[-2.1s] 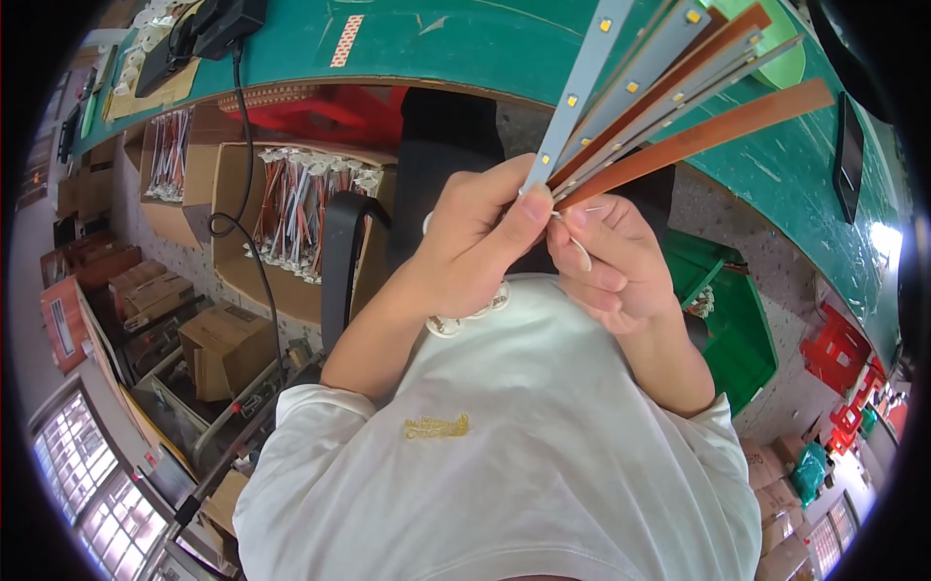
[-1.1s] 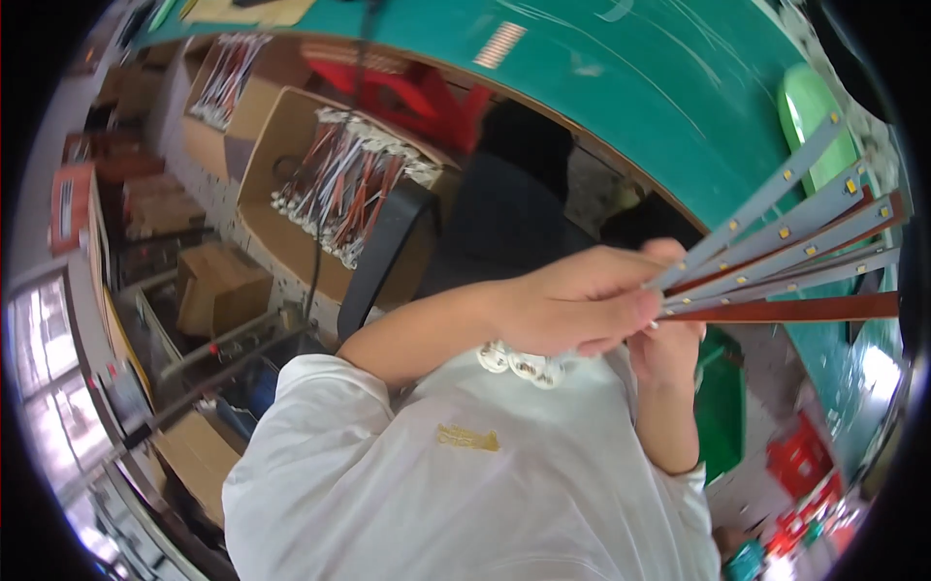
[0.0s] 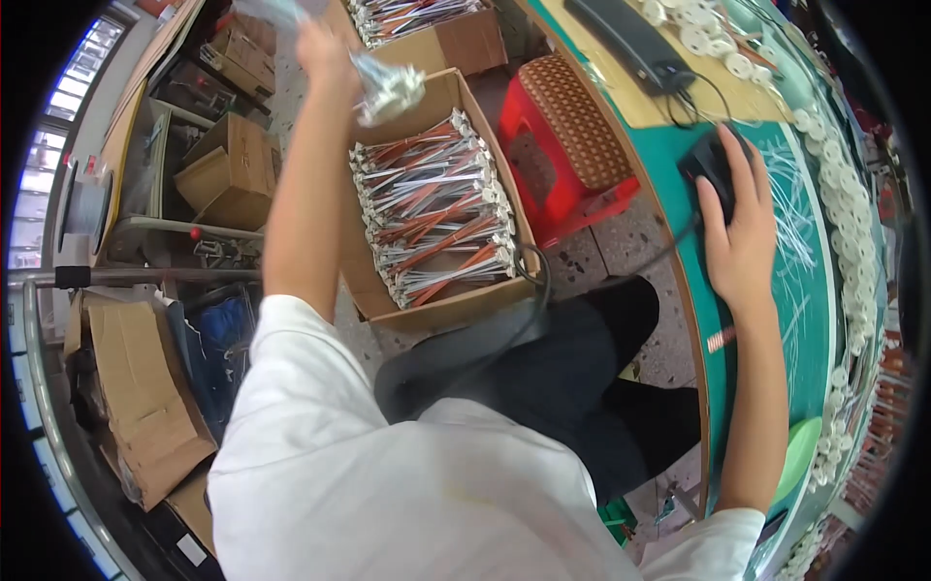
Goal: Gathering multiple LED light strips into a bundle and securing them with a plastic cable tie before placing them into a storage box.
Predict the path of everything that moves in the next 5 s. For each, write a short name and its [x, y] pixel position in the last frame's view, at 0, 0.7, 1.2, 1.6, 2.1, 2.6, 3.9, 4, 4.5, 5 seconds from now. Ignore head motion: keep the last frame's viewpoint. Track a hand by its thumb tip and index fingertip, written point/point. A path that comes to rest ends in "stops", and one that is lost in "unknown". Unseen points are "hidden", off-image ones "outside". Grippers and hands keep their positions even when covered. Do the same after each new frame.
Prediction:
bundle of LED strips: [332, 51] [425, 162] [438, 182] [445, 166] hidden hidden hidden hidden hidden hidden
bundle of LED strips: hidden hidden hidden hidden outside [708, 14] outside outside outside hidden
black vented device with cable: [713, 167] [728, 187] [723, 179] [719, 172] [723, 167] [705, 155] [702, 144] [712, 153] [705, 152] [723, 159]
left hand: [324, 16]/[347, 24] [428, 140]/[426, 151] [449, 164]/[445, 179] [461, 156]/[443, 171] [609, 73]/[608, 46] [741, 50]/[693, 5] outside outside outside unknown
right hand: [710, 182]/[725, 132] [735, 256]/[787, 206] [748, 265]/[798, 219] [725, 240]/[766, 186] [697, 203]/[742, 148] [682, 186]/[723, 137] [678, 183]/[715, 132] [687, 183]/[725, 136] [682, 181]/[718, 135] [723, 171]/[754, 144]

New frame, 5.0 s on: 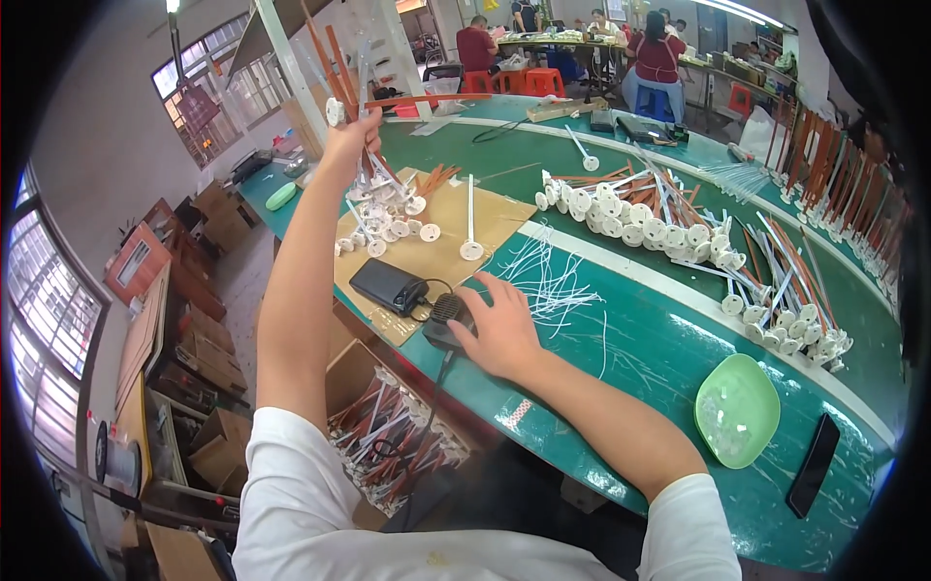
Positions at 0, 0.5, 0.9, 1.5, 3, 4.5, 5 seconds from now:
bundle of LED strips: [359, 138] [463, 126] [693, 223] [692, 233] [698, 262] [675, 246] [681, 251]
left hand: [387, 109]/[382, 118] [509, 91]/[506, 95] [742, 249]/[732, 228] [732, 246]/[720, 243] [726, 273]/[727, 234] [699, 253]/[694, 224] [709, 266]/[707, 236]
right hand: [460, 323]/[468, 288] [582, 148]/[569, 155] [823, 169]/[791, 184] unknown

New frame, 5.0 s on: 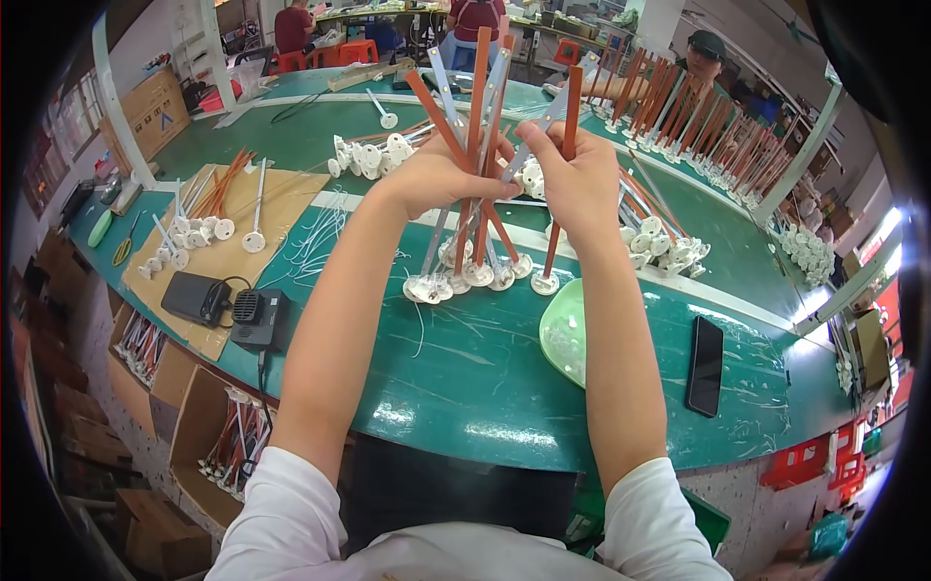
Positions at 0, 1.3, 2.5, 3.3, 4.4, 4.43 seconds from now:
bundle of LED strips: [477, 182] [461, 169] [466, 175] [468, 168] [475, 179] [476, 178]
left hand: [516, 193]/[511, 163] [491, 170]/[482, 144] [488, 178]/[483, 146] [498, 173]/[495, 156] [481, 186]/[479, 163] [483, 187]/[480, 164]
right hand: [528, 129]/[534, 143] [540, 137]/[540, 152] [503, 182]/[507, 175] [533, 143]/[531, 150] [488, 180]/[507, 171] [489, 180]/[510, 174]

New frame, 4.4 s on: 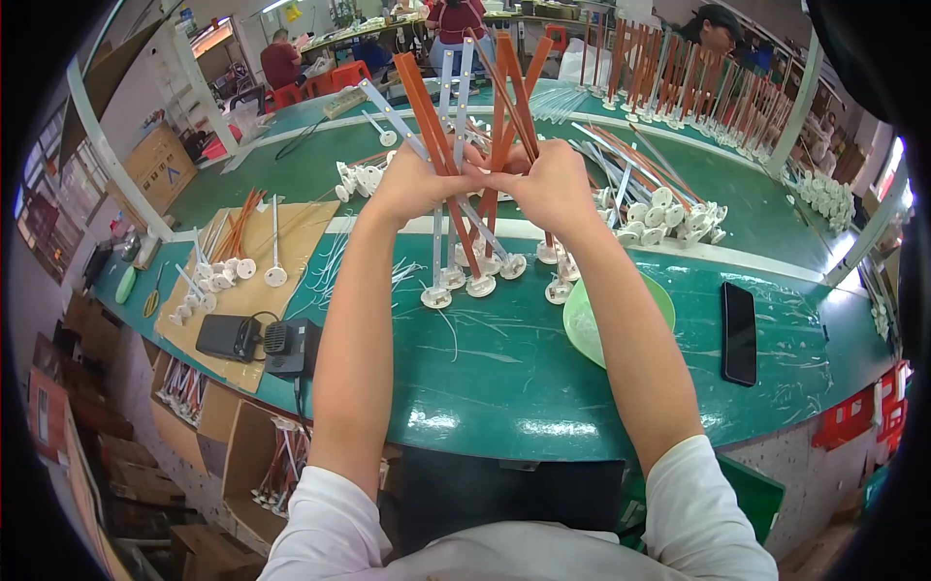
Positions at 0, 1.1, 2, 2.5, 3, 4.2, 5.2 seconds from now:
bundle of LED strips: [473, 182] [476, 188] [475, 183] [481, 183] [499, 182] [541, 189] [479, 203]
single LED strip with white base: hidden hidden hidden hidden [477, 165] [333, 197] [262, 245]
left hand: [481, 189]/[475, 167] [491, 210]/[475, 182] [478, 207]/[473, 166] [491, 198]/[485, 168] [484, 181]/[484, 177] [337, 126]/[370, 163] [538, 252]/[495, 191]
right hand: [485, 182]/[506, 171] [477, 177]/[489, 172] [484, 179]/[489, 165] [480, 166]/[493, 162] [502, 144]/[510, 136] [539, 116]/[535, 121] [415, 107]/[453, 121]

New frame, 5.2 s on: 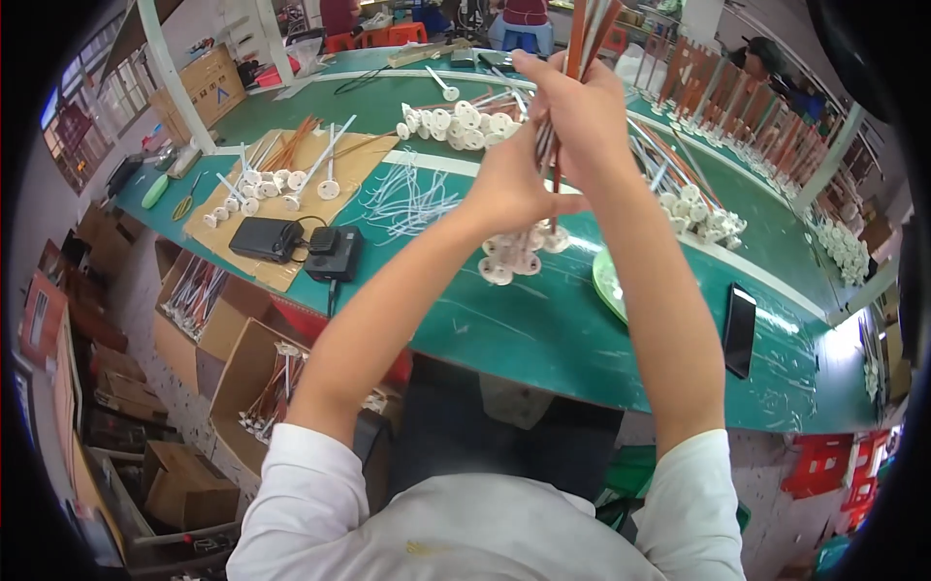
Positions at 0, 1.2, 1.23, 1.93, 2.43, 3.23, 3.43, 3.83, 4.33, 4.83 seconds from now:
bundle of LED strips: [550, 145] [558, 245] [548, 244] [456, 309] [366, 356] [489, 396] [522, 400] [537, 429] [553, 440] [543, 418]
white cable tie: [488, 254] [488, 254] [488, 254] [488, 254] [488, 254] [461, 391] [493, 425] [531, 446] [563, 458] [557, 435]
left hand: [588, 197]/[559, 144] [573, 295]/[571, 247] [566, 287]/[568, 247] [451, 325]/[490, 328] [355, 350]/[394, 371] [489, 393]/[526, 372] [526, 417]/[539, 394] [542, 445]/[551, 434] [549, 456]/[562, 448] [537, 419]/[551, 424]
right hand: [521, 58]/[546, 77] [567, 130]/[554, 187] [564, 127]/[549, 184] [386, 227]/[412, 245] [502, 245]/[521, 238] [544, 395]/[543, 390] [542, 435]/[534, 424] [548, 471]/[537, 445] [565, 459]/[561, 452] [553, 451]/[564, 444]

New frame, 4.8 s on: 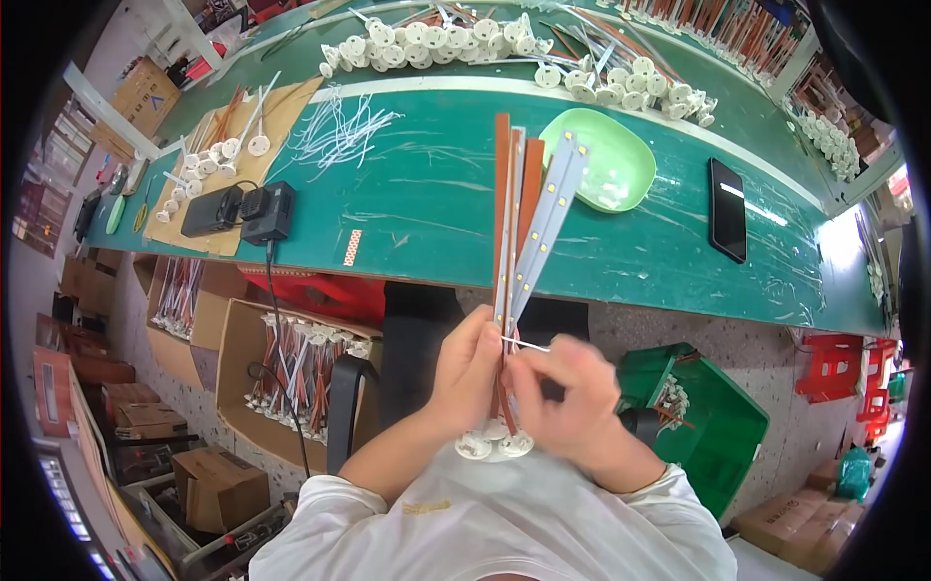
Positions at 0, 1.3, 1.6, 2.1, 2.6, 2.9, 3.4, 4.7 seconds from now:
bundle of LED strips: [506, 327] [510, 343] [519, 366] [516, 372] [512, 365] [509, 361] [526, 358] [531, 324]
white cable tie: [518, 343] [511, 349] [524, 369] [512, 378] [510, 372] [515, 371] [535, 358] [546, 327]
left hand: [496, 328]/[520, 332] [505, 334]/[519, 359] [527, 393]/[531, 350] [500, 389]/[517, 349] [500, 390]/[511, 339] [499, 382]/[508, 332] [514, 381]/[509, 349] [523, 356]/[516, 321]
right hand: [521, 363]/[529, 353] [535, 372]/[535, 359] [537, 373]/[536, 377] [553, 382]/[535, 416] [530, 375]/[530, 367] [531, 369]/[518, 367] [554, 359]/[551, 361] [562, 323]/[560, 308]

